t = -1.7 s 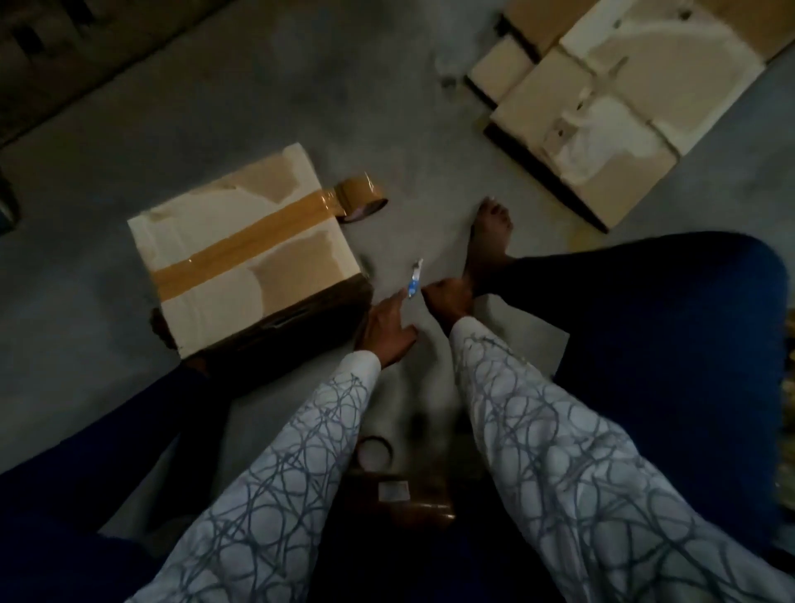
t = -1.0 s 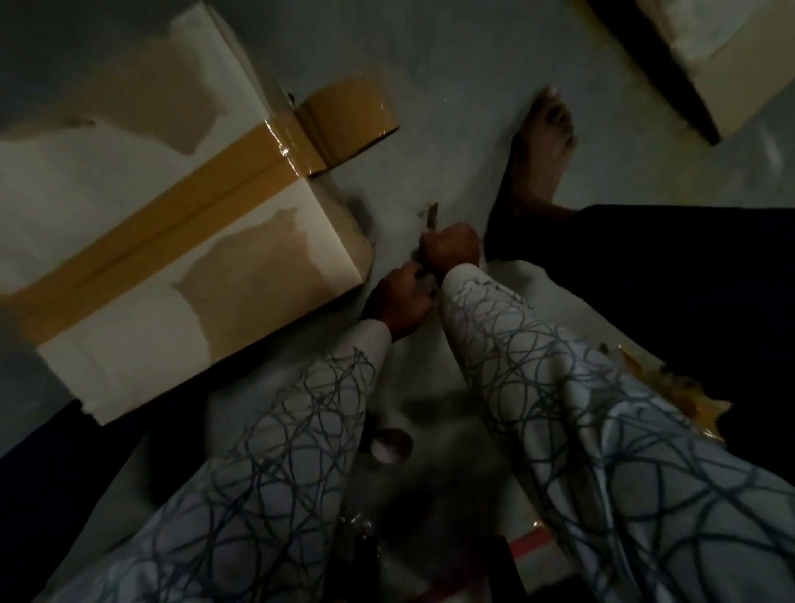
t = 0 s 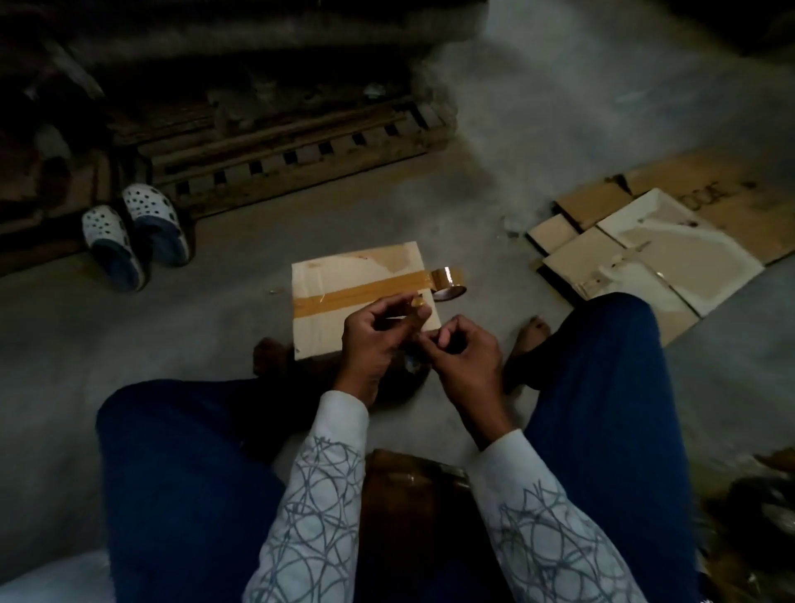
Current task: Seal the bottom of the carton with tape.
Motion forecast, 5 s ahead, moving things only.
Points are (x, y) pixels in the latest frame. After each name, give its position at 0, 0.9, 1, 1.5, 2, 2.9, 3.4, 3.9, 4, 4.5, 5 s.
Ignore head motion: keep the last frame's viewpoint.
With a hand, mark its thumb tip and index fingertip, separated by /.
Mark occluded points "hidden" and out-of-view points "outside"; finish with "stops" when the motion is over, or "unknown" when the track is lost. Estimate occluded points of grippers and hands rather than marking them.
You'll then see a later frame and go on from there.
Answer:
brown packing tape roll: (448, 283) (448, 283) (448, 283) (448, 283) (448, 283) (455, 273) (456, 277) (456, 274) (456, 273) (467, 250) (382, 329)
blue utility knife: (416, 326) (461, 363) (461, 365) (454, 299) (475, 295) (449, 295) (450, 294) (449, 299) (449, 298) (450, 302) (452, 295)
left hand: (426, 311)/(417, 297) (455, 334)/(464, 336) (462, 342)/(464, 345) (438, 306)/(438, 308) (432, 279)/(439, 276) (447, 268)/(450, 262) (446, 273)/(449, 268) (444, 272)/(450, 264) (445, 270)/(449, 262) (442, 265)/(450, 253) (362, 316)/(378, 293)
right hand: (416, 337)/(439, 349) (462, 355)/(483, 359) (464, 357)/(481, 362) (451, 314)/(458, 306) (473, 293)/(475, 296) (451, 293)/(453, 292) (452, 291)/(452, 290) (450, 298)/(450, 295) (449, 297)/(450, 295) (449, 302)/(449, 301) (449, 308)/(443, 292)

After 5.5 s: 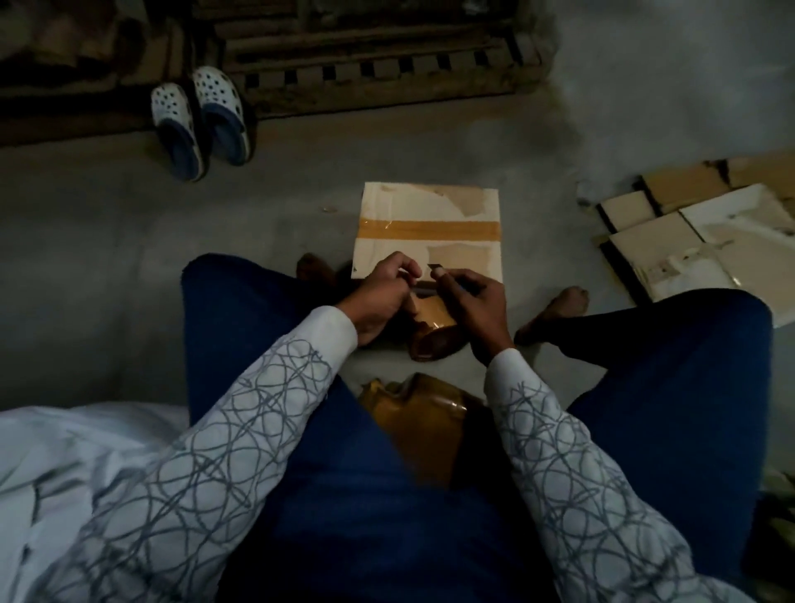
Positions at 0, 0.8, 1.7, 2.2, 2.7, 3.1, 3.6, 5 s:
brown packing tape roll: (435, 328) (462, 336) (481, 339) (459, 305) (536, 324) (532, 280) (523, 242) (502, 295)
blue utility knife: (450, 276) (489, 302) (503, 295) (487, 318) (560, 318) (554, 279) (538, 243) (531, 308)
left hand: (406, 307)/(420, 279) (437, 326)/(446, 305) (456, 306)/(457, 307) (448, 254)/(447, 253) (504, 164)/(498, 161) (506, 177)/(504, 171) (500, 183)/(498, 179) (502, 186)/(501, 201)
right hand: (437, 274)/(435, 277) (464, 300)/(480, 315) (500, 281)/(492, 300) (447, 323)/(459, 311) (527, 290)/(530, 316) (536, 254)/(532, 277) (526, 220)/(523, 243) (509, 273)/(503, 298)

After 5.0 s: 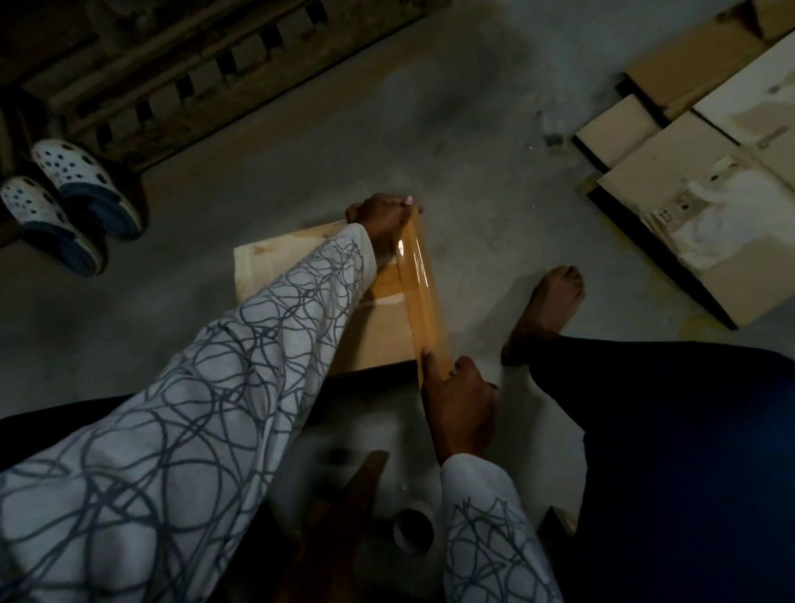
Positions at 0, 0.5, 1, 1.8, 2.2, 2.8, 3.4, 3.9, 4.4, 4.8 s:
brown packing tape roll: (437, 379) (439, 377) (446, 396) (431, 458) (434, 462) (445, 466) (429, 468) (426, 487) (423, 487) (417, 496)
blue utility knife: (484, 383) (480, 380) hidden hidden hidden (436, 377) (433, 418) (433, 440) (425, 451) (433, 442)
left hand: (409, 196)/(418, 212) (422, 260)/(410, 207) (440, 332)/(450, 306) (431, 416)/(440, 428) (428, 410)/(430, 413) (427, 395)/(445, 411) (419, 431)/(420, 415) (422, 440)/(417, 432) (426, 446)/(425, 434) (397, 436)/(393, 446)
right hand: (438, 343)/(446, 370) (434, 342)/(444, 372) (444, 361)/(450, 374) (439, 385)/(458, 405) (401, 385)/(435, 401) (402, 376)/(443, 383) (444, 458)/(393, 409) (443, 452)/(450, 440) (430, 460)/(441, 426) unknown

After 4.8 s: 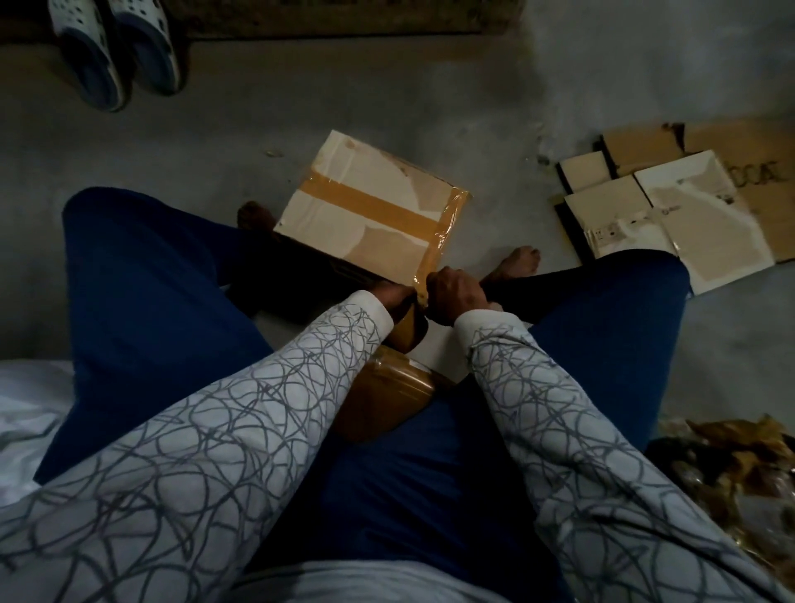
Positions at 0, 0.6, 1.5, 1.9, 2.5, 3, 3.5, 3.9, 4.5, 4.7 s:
cardboard carton: (371, 218) (371, 218) (376, 218) (414, 223) (423, 203) stops
brown packing tape roll: (407, 326) (363, 278) (286, 246) (321, 284) (385, 262) (374, 265) (362, 250) (357, 246) (397, 308) (416, 300)
blue utility knife: (437, 283) (446, 278) (412, 261) (465, 216) (423, 214) (421, 231) (394, 233) (389, 240) (416, 267) (436, 259)
left hand: (404, 283)/(405, 282) (369, 254)/(368, 252) (302, 215)/(300, 218) (358, 259)/(351, 265) (384, 238)/(377, 242) (371, 219)/(367, 232) (361, 226)/(352, 226) (347, 206)/(342, 213) (296, 159)/(296, 174) (304, 149)/(302, 164)

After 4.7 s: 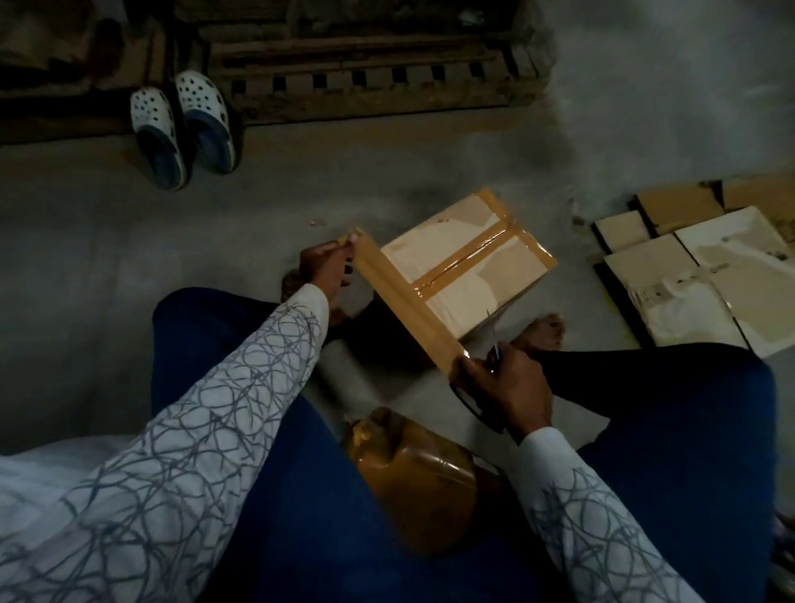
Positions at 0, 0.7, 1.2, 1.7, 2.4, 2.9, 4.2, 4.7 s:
brown packing tape roll: (477, 392) (461, 354) (462, 365) (461, 365) (463, 372) (461, 370) (425, 363) (434, 375)
blue utility knife: (496, 348) (474, 324) (473, 332) (473, 334) (477, 339) (478, 337) (429, 302) (433, 299)
left hand: (359, 237)/(357, 249) (373, 239)/(374, 256) (384, 250)/(380, 243) (388, 261)/(372, 249) (431, 316)/(422, 326) (441, 326)/(422, 291) (414, 339)/(413, 339) (427, 335)/(424, 353)
right hand: (462, 353)/(486, 371) (445, 332)/(463, 352) (441, 334)/(461, 351) (442, 331)/(463, 351) (455, 339)/(470, 362) (452, 335)/(470, 361) (420, 317)/(431, 317) (417, 310)/(432, 317)

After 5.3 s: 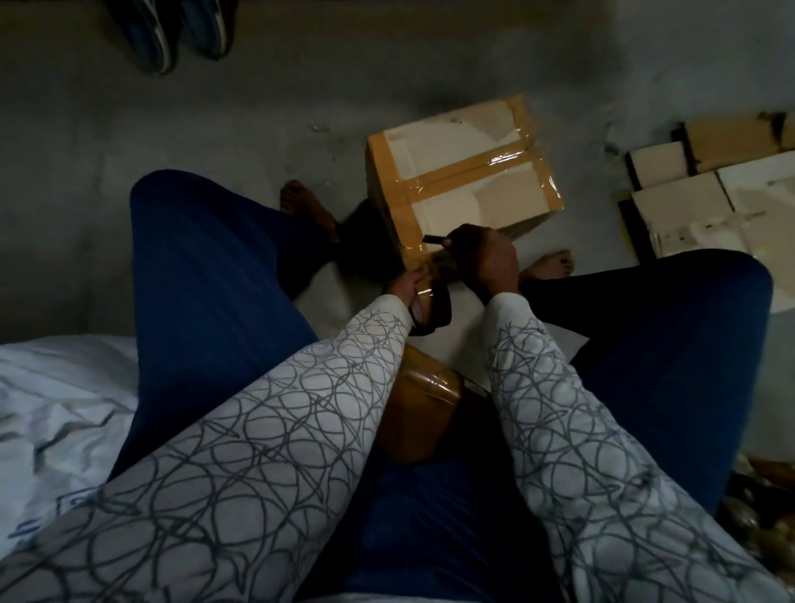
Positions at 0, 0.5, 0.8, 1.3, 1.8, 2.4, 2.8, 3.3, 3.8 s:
brown packing tape roll: (430, 305) (431, 306) (432, 306) (386, 293) (404, 273) (431, 292) (414, 258) (370, 271) (389, 283)
blue utility knife: (440, 241) (432, 261) (436, 263) (458, 272) (471, 254) (465, 255) (468, 249) (442, 342) (431, 383)
left hand: (430, 272)/(428, 282) (428, 276)/(424, 280) (435, 273)/(439, 279) (413, 272)/(383, 275) (445, 283)/(416, 253) (437, 275)/(414, 265) (433, 237)/(419, 242) (372, 245)/(356, 235) (393, 263)/(385, 252)
right hand: (448, 242)/(449, 242) (439, 265)/(433, 260) (441, 270)/(444, 269) (456, 270)/(465, 269) (469, 263)/(471, 246) (458, 267)/(454, 257) (467, 262)/(460, 250) (459, 333)/(453, 327) (438, 371)/(433, 365)

